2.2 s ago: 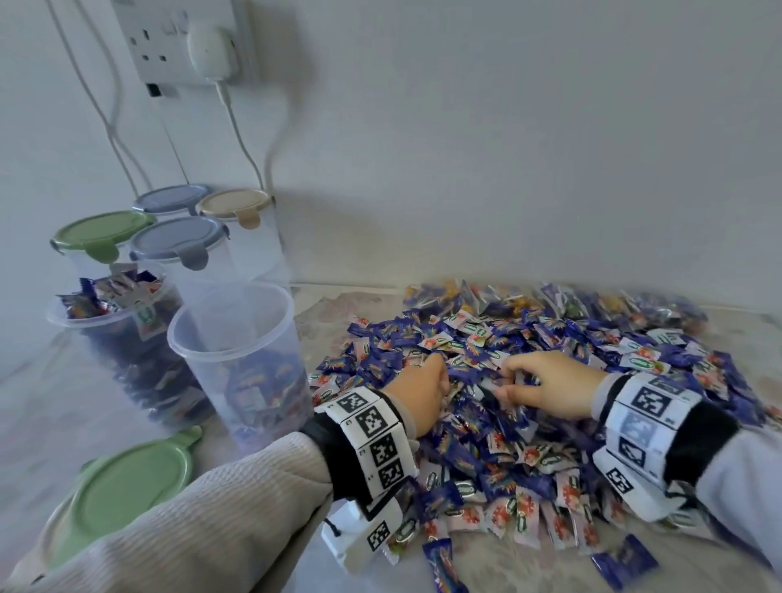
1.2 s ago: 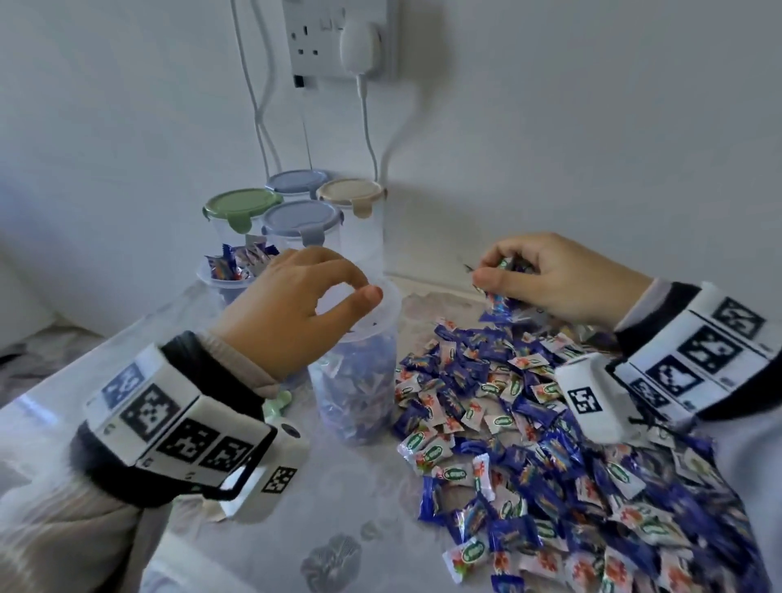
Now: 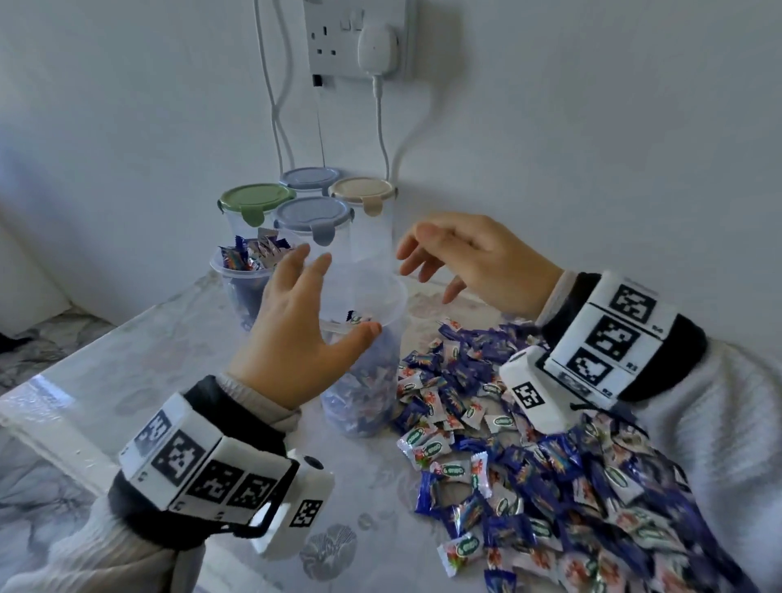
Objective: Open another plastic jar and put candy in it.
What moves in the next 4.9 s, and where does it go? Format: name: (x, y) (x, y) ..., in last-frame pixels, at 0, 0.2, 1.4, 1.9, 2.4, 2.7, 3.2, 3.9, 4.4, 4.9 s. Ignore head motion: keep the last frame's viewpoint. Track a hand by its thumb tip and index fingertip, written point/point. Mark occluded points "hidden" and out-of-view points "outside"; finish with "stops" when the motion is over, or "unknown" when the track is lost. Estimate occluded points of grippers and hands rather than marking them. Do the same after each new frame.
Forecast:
handful of wrapped candies: hidden hidden (585, 476) (590, 365) (444, 224) (358, 222) hidden hidden hidden hidden
left hand: (384, 314)/(330, 249) (476, 359)/(470, 319) (509, 450)/(514, 443) (463, 238)/(452, 237) (378, 327)/(353, 248) (366, 337)/(323, 257) (373, 330)/(324, 253) outside/(600, 502) (544, 532)/(589, 483) (536, 465)/(534, 454)
right hand: (417, 226)/(404, 258) (501, 339)/(494, 340) (568, 486)/(556, 451) (561, 374)/(559, 328) (418, 239)/(426, 229) (339, 238)/(346, 217) (387, 264)/(375, 276) outside/(658, 515) (612, 566)/(583, 489) (590, 454)/(615, 460)

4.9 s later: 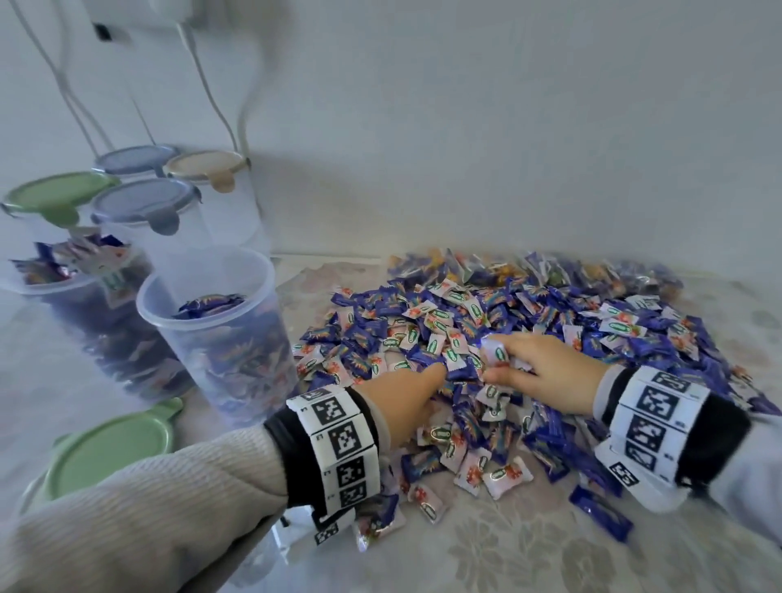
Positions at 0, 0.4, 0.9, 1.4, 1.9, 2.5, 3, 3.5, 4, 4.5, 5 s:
handful of wrapped candies: hidden (306, 202) (202, 277) hidden hidden hidden hidden hidden hidden hidden hidden
handful of wrapped candies: (495, 352) (467, 284) (397, 238) (201, 160) (202, 258) (194, 187) hidden hidden hidden hidden hidden
left hand: (435, 396)/(433, 387) (336, 194)/(317, 187) (239, 268)/(230, 266) (232, 324)/(166, 235) (227, 311)/(167, 249) (227, 319)/(158, 244) (238, 317)/(156, 245) (412, 340)/(406, 306) (427, 358)/(396, 322) (452, 369)/(430, 319) (453, 387)/(447, 367)
right hand: (474, 371)/(492, 369) (445, 304)/(435, 294) (378, 254)/(378, 258) (173, 179)/(169, 180) (165, 272)/(191, 262) (152, 123)/(159, 164) (236, 190)/(175, 239) (484, 322)/(478, 312) (492, 377)/(493, 343) (532, 339)/(551, 317) (494, 379)/(495, 360)

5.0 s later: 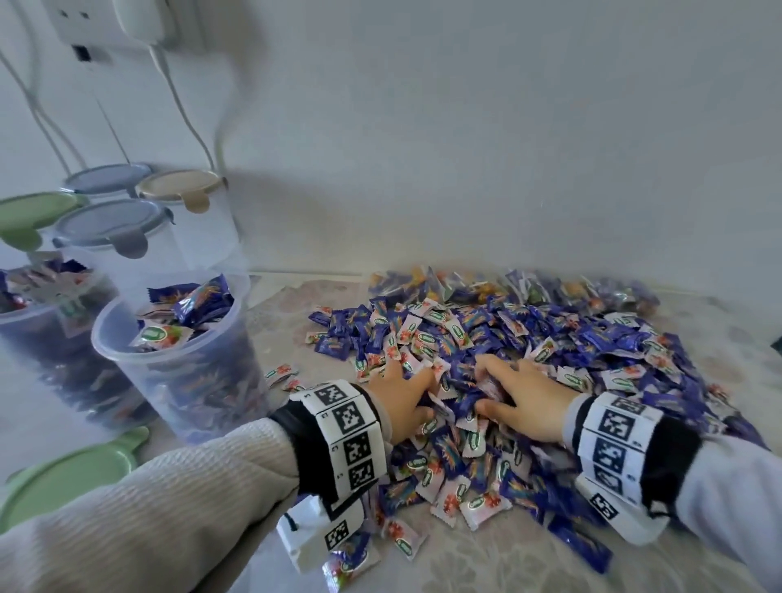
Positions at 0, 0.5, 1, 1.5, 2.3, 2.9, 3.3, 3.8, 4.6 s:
clear plastic jar with candy: (189, 361) (189, 361) (189, 361) (189, 361) (175, 388) (174, 388) (176, 389) (173, 387) (177, 380)
handful of wrapped candies: hidden (502, 318) (408, 284) (222, 224) (149, 289) hidden hidden hidden hidden
left hand: (432, 410)/(426, 390) (391, 291)/(379, 314) (180, 277)/(164, 303) (178, 352)/(104, 262) (176, 349)/(100, 273) (156, 355)/(91, 289) (160, 356)/(99, 290) (161, 358)/(99, 291) (184, 353)/(106, 286)
right hand: (472, 402)/(475, 382) (467, 322)/(476, 332) (369, 289)/(380, 300) (158, 192)/(178, 199) (147, 319)/(83, 288) (133, 306)/(99, 318) (172, 294)/(134, 292) (180, 280)/(153, 273) (200, 295)/(178, 262)

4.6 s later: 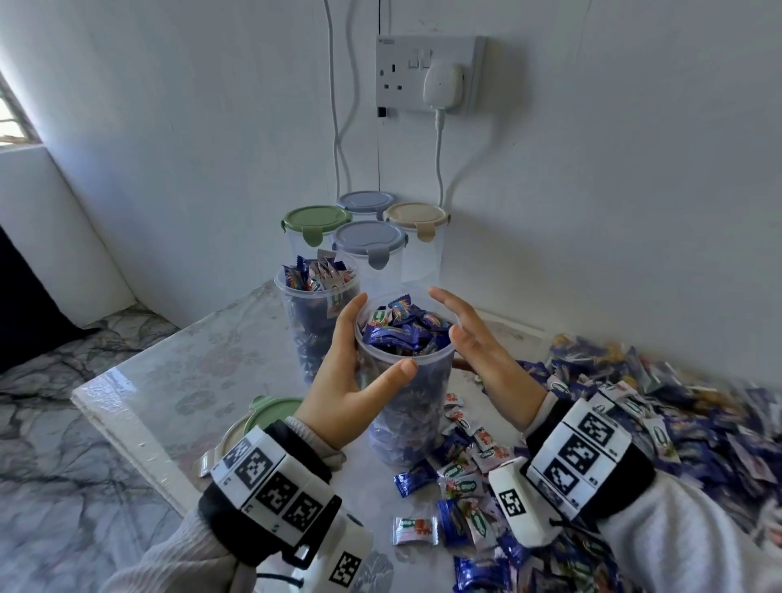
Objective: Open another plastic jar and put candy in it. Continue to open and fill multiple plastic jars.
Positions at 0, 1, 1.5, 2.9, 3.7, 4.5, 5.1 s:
clear plastic jar with candy: (406, 385) (294, 359) (244, 291) (289, 314) (298, 318) (282, 297) (282, 297)
clear plastic jar full of candy: (318, 318) (283, 310) (274, 308) (290, 311) (313, 319) stops
clear plastic jar: (373, 275) (373, 275) (373, 275) (373, 275) (380, 268) (362, 422) (329, 555)
blue clip-on lid: (369, 237) (369, 237) (369, 237) (369, 237) (370, 234) (389, 321) (346, 473)
left hand: (422, 366)/(371, 291) (219, 329)/(254, 233) (181, 268)/(198, 209) (211, 261)/(246, 219) (222, 267)/(247, 227) (225, 277)/(233, 267) (254, 437)/(313, 401)
right hand: (449, 324)/(425, 287) (370, 271)/(357, 253) (336, 277)/(333, 259) (283, 274)/(339, 257) (345, 240)/(368, 221) (341, 314)/(403, 302) (353, 528)/(367, 444)

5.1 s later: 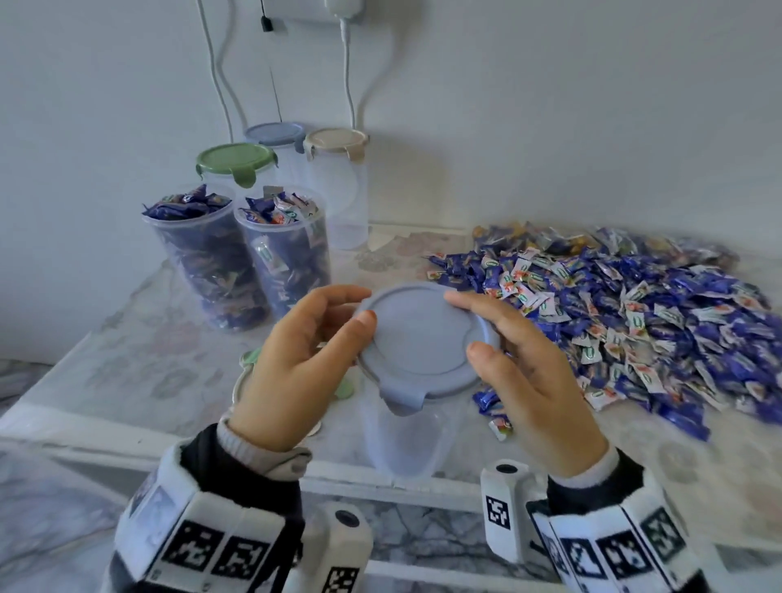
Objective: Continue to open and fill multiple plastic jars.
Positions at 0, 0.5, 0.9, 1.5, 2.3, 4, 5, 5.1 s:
clear plastic jar: (413, 410) (419, 423) (420, 425) (428, 415) (446, 406) (445, 377) (391, 293) (388, 288)
blue clip-on lid: (422, 336) (422, 340) (424, 344) (435, 338) (458, 325) (204, 378) stops
left hand: (368, 317)/(375, 293) (366, 329)/(377, 298) (371, 339)/(398, 306) (396, 313)/(414, 269) (423, 326)/(441, 306) (241, 382)/(215, 359) (380, 259)/(370, 231) (375, 252)/(367, 227)
right hand: (474, 342)/(449, 296) (483, 326)/(455, 298) (487, 339)/(468, 307) (486, 287)/(476, 275) (505, 329)/(497, 300) (489, 324)/(473, 328) (424, 264)/(424, 222) (416, 255)/(417, 218)

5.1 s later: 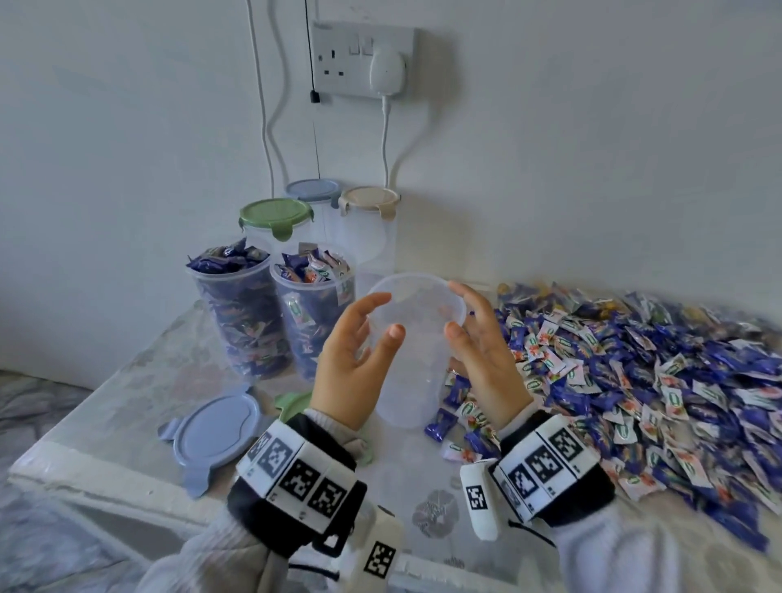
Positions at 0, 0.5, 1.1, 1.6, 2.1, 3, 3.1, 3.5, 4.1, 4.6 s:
clear plastic jar: (413, 351) (416, 339) (433, 340) stops
handful of wrapped candies: hidden hidden hidden hidden hidden (443, 193) (435, 213) (438, 281) hidden hidden
handful of wrapped candies: hidden hidden hidden hidden (705, 342) (556, 310) (555, 311) (552, 294) (442, 255) (429, 239)
left hand: (405, 322)/(397, 294) (401, 308)/(404, 279) (582, 360)/(570, 330) (589, 356)/(571, 322) (565, 331)/(555, 317) (443, 202)/(439, 199) (435, 222)/(433, 217) (452, 284)/(433, 280) (458, 309)/(382, 261) (460, 313)/(379, 261)
right hand: (444, 323)/(446, 285) (451, 306)/(453, 274) (648, 357)/(651, 327) (705, 372)/(719, 345) (689, 345)/(693, 326) (539, 320)/(536, 320) (536, 323)/(534, 324) (530, 305)/(533, 309) (417, 270)/(428, 259) (385, 226)/(409, 222)

